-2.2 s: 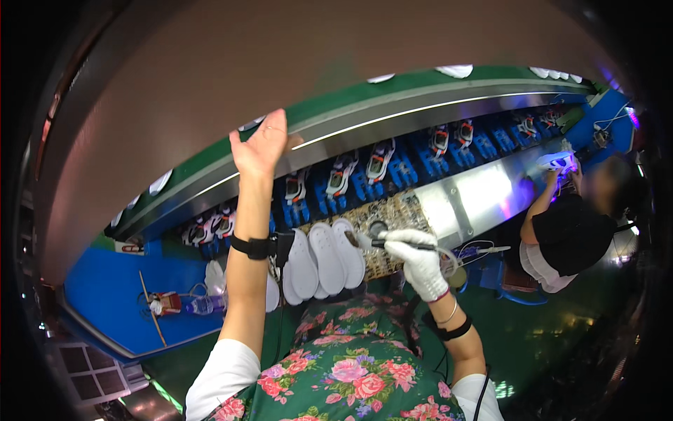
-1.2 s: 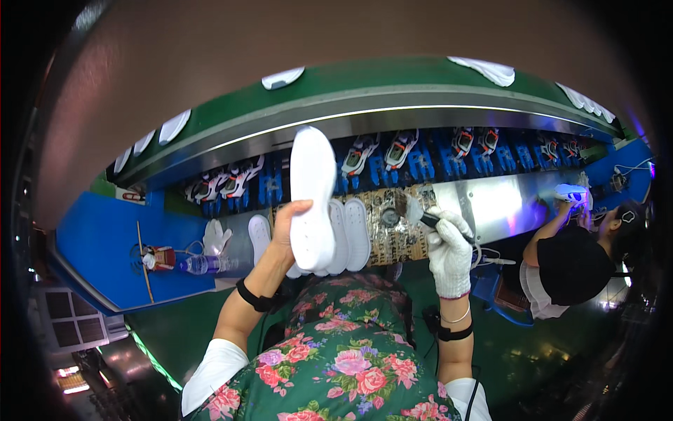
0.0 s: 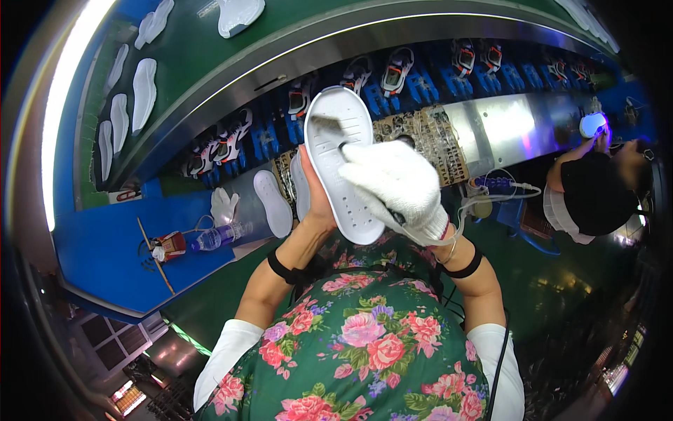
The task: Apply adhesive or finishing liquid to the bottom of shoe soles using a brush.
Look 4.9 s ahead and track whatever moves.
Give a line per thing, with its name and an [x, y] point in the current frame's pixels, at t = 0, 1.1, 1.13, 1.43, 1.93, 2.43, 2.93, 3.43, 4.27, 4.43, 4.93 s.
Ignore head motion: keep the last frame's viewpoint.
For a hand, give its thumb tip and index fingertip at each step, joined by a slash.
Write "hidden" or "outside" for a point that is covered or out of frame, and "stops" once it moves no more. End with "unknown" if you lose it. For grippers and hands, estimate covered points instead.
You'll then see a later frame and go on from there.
black-handled glue brush with feed tube: [363, 168] [352, 223] [352, 223] [357, 230] [364, 223] [406, 173] [402, 177] [410, 144] [382, 180] [400, 168] [387, 197]
white shoe sole: [343, 164] [307, 146] [307, 146] [312, 145] [344, 157] [349, 168] [350, 157] [373, 163] [343, 138] [344, 135] [339, 121]
left hand: [294, 149]/[353, 134] [263, 139]/[330, 125] [263, 139]/[328, 125] [268, 124]/[337, 118] [304, 117]/[371, 141] [343, 151]/[363, 141] [297, 159]/[348, 143] [340, 157]/[393, 150] [313, 139]/[373, 127] [309, 136]/[373, 122] [309, 123]/[374, 113]
right hand: [367, 183]/[353, 169] [359, 236]/[349, 226] [361, 240]/[351, 230] [358, 241]/[348, 233] [362, 238]/[352, 230] [395, 177]/[392, 166] [396, 187]/[395, 173] [411, 171]/[402, 142] [388, 186]/[384, 174] [396, 180]/[397, 165] [382, 208]/[380, 199]

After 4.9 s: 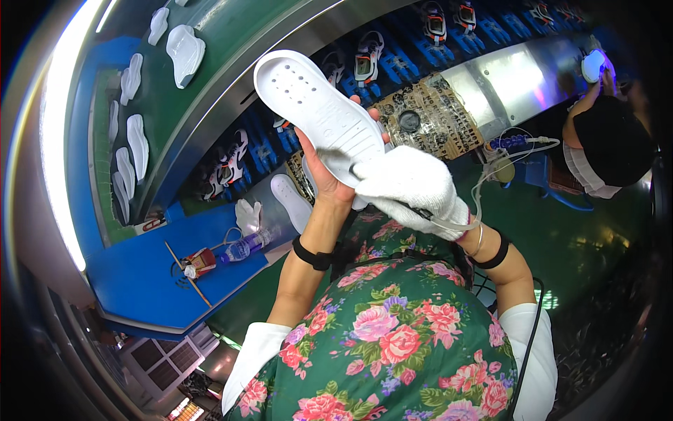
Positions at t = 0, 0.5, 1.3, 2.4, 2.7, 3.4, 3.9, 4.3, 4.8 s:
black-handled glue brush with feed tube: [376, 185] [394, 172] [391, 178] [406, 145] [395, 153] [459, 129] [470, 133] [462, 120] [419, 132]
white shoe sole: [322, 116] [330, 111] [353, 111] [362, 131] [346, 128] hidden hidden [213, 20] [213, 20]
white shoe sole: hidden hidden hidden hidden hidden hidden outside [299, 54] [371, 149]
left hand: [291, 126]/[353, 100] [287, 127]/[346, 96] [298, 119]/[370, 100] [323, 131]/[374, 125] [305, 134]/[356, 117] outside outside [306, 90]/[268, 63] [309, 148]/[386, 133]
right hand: [375, 197]/[367, 189] [393, 181]/[387, 172] [393, 190]/[386, 182] [403, 152]/[398, 140] [396, 163]/[390, 148] [456, 133]/[453, 119] [467, 135]/[465, 122] [459, 123]/[454, 109] [421, 148]/[418, 130]

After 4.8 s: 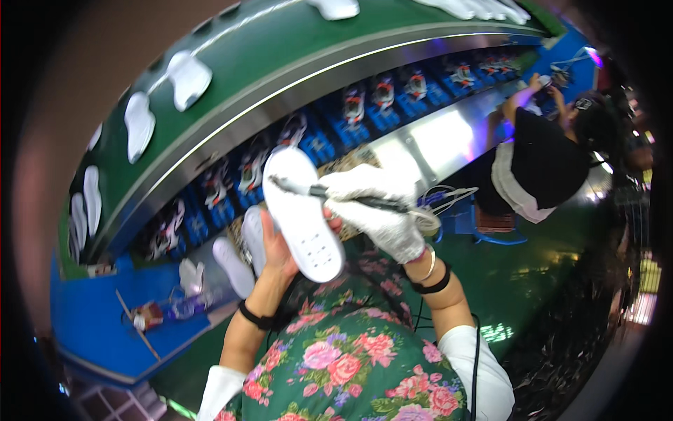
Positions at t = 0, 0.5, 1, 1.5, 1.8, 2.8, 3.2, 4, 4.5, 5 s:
black-handled glue brush with feed tube: [336, 195] [313, 203] [309, 235] [325, 227] [323, 250] [314, 270] [315, 278] [340, 222] [341, 206] [320, 207]
white shoe sole: [302, 214] [308, 220] [298, 223] [290, 221] [279, 211] [267, 202] [295, 210] [307, 220] [305, 205] [304, 210]
left hand: [252, 213]/[314, 200] [265, 214]/[314, 188] [253, 218]/[299, 190] [236, 215]/[287, 184] [235, 210]/[296, 188] [220, 190]/[284, 176] [256, 183]/[317, 195] [291, 215]/[315, 205] [267, 210]/[313, 193] [284, 210]/[317, 195]
right hand: [339, 207]/[335, 193] [322, 224]/[303, 204] [318, 245]/[307, 237] [327, 240]/[321, 230] [322, 254]/[315, 246] [314, 283]/[305, 277] [319, 292]/[311, 288] [337, 230]/[333, 221] [340, 214]/[338, 201] [325, 217]/[316, 204]

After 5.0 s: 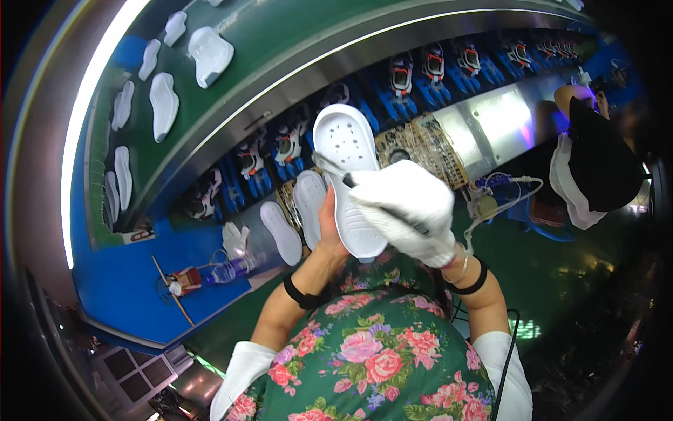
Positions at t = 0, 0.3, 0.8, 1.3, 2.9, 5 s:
black-handled glue brush with feed tube: [366, 192] [359, 187] [379, 173] [364, 210] [385, 201] [481, 160]
white shoe sole: [350, 183] [344, 167] [328, 152] [323, 146] [352, 135] [254, 7]
left hand: [328, 183]/[366, 168] [320, 169]/[363, 152] [292, 157]/[347, 133] [288, 150]/[349, 128] [313, 130]/[371, 128] outside
right hand: [370, 202]/[361, 189] [367, 201]/[358, 190] [380, 185]/[375, 169] [364, 222]/[351, 213] [381, 218]/[378, 210] [481, 160]/[478, 149]

